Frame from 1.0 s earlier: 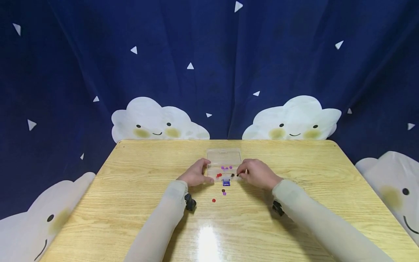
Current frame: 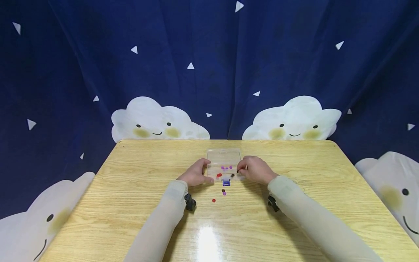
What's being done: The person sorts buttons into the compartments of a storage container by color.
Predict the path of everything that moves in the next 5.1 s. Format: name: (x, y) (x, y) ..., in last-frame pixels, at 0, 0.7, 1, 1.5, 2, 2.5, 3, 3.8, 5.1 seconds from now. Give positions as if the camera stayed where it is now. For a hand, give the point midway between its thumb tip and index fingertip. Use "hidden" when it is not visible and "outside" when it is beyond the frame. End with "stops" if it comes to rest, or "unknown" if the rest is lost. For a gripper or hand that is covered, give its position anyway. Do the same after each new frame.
right hand: (241, 172) (239, 173) (239, 173) (239, 173) (234, 175) (228, 181) (223, 188) (215, 199) (218, 200)

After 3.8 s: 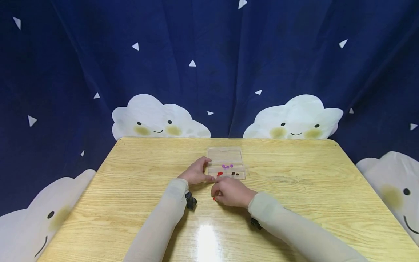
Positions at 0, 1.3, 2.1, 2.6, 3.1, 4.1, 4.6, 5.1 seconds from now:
red button: (214, 199) (214, 198) (214, 198) (216, 195) (227, 176) (229, 172) (226, 170) (224, 169)
right hand: (216, 197) (218, 198) (218, 199) (219, 194) (230, 177) (232, 172) (229, 170) (227, 169)

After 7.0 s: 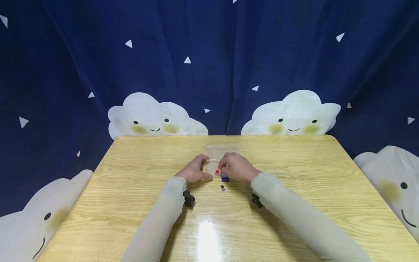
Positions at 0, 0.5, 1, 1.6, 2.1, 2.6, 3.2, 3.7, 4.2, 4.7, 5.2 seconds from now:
purple button: (223, 190) (223, 190) (223, 190) (223, 190) (223, 190) (223, 190) (223, 189) hidden hidden hidden (227, 175)
right hand: (222, 169) (221, 178) (223, 184) (224, 189) (224, 190) (224, 190) (225, 189) (226, 190) (226, 189) (225, 187) (229, 175)

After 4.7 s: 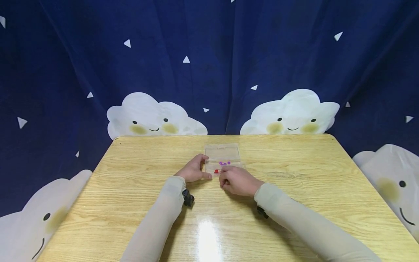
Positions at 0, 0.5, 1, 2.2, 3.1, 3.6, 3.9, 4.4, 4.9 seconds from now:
purple button: hidden (226, 174) (227, 171) (229, 161) (229, 163) hidden hidden hidden hidden
right hand: (224, 186) (229, 174) (230, 170) (232, 161) (231, 161) (228, 163) (226, 166) (223, 175) (223, 183)

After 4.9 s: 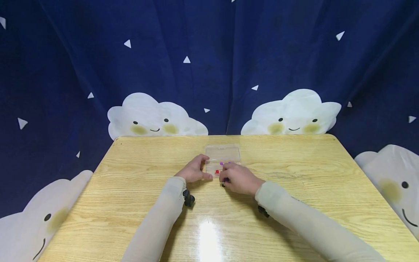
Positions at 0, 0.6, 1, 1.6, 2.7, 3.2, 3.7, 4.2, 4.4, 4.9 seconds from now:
black button: (223, 186) (223, 186) (223, 186) (223, 186) (223, 186) (224, 181) (230, 171) (235, 167) stops
right hand: (224, 183) (224, 185) (225, 186) (226, 185) (226, 186) (227, 179) (231, 170) (237, 166) stops

